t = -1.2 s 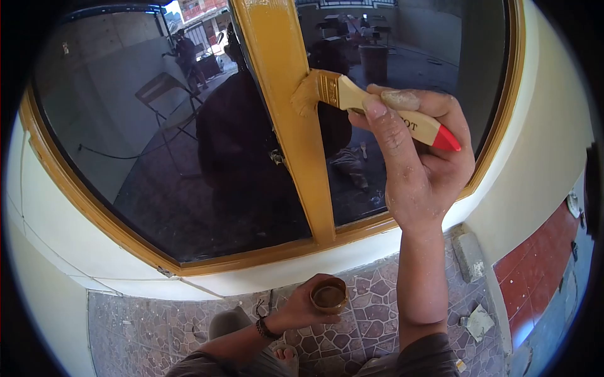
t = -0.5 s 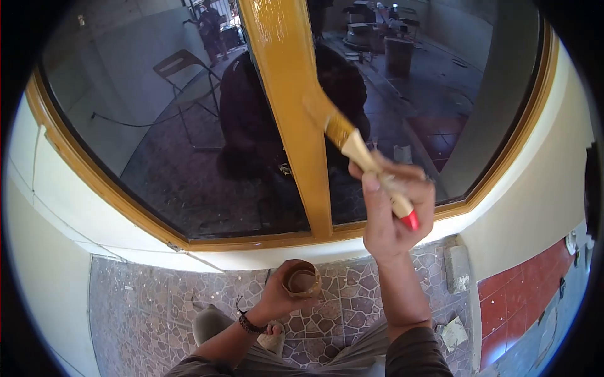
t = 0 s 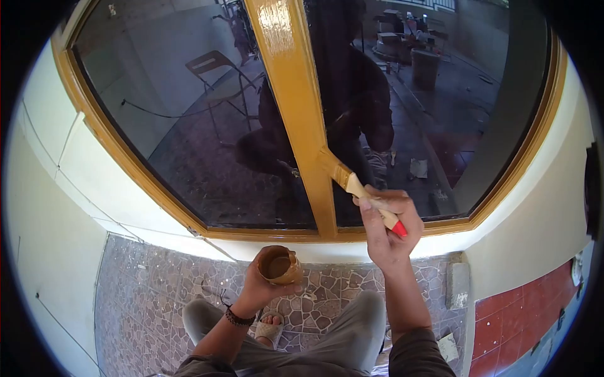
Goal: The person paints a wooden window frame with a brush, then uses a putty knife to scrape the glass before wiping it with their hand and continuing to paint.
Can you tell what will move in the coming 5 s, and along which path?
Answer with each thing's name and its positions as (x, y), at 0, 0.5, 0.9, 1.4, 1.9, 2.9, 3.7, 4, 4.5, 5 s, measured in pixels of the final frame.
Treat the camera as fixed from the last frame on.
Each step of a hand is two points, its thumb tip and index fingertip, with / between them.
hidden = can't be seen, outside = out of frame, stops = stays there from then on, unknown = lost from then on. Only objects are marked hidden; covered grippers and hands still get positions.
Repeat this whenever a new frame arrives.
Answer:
wooden paintbrush with red tip: (361, 192) (370, 181) (366, 110) (368, 145) (295, 267) (295, 277) (303, 275) (301, 274) (303, 275) (373, 223)
small paint cup: (278, 265) (287, 253) (304, 245) (285, 249) (300, 264) (303, 268) (294, 269) stops
left hand: (302, 288)/(289, 252) (304, 282)/(297, 237) (317, 274)/(315, 230) (310, 275)/(289, 227) (314, 279)/(289, 243) (321, 280)/(290, 247) (308, 279)/(279, 253) (306, 279)/(278, 252) (306, 282)/(283, 254) (313, 283)/(293, 249)
right hand: (362, 200)/(371, 197) (371, 193)/(380, 187) (366, 116)/(372, 109) (393, 141)/(410, 117) (297, 273)/(301, 249) (286, 287)/(292, 274) (288, 275)/(313, 266) (287, 273)/(312, 274) (302, 277)/(314, 267) (396, 226)/(402, 218)

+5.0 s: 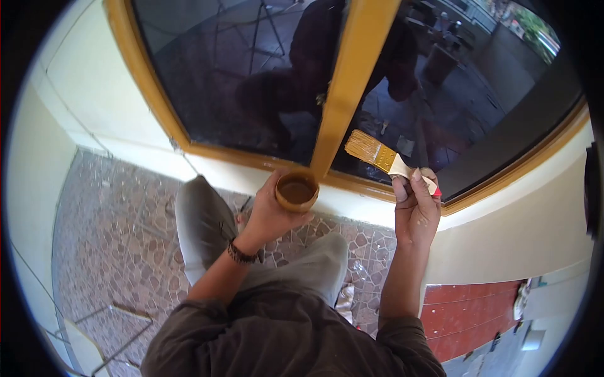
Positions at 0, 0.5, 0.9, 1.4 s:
wooden paintbrush with red tip: (394, 165) (400, 147) (394, 150) (437, 119)
small paint cup: (296, 192) (282, 181) (284, 166) (283, 184)
left hand: (311, 214)/(300, 173) (294, 207)/(288, 163) (296, 198)/(297, 154) (290, 210)/(292, 168)
right hand: (416, 173)/(421, 169) (422, 154)/(423, 147) (412, 152)/(408, 147) (451, 123)/(453, 118)

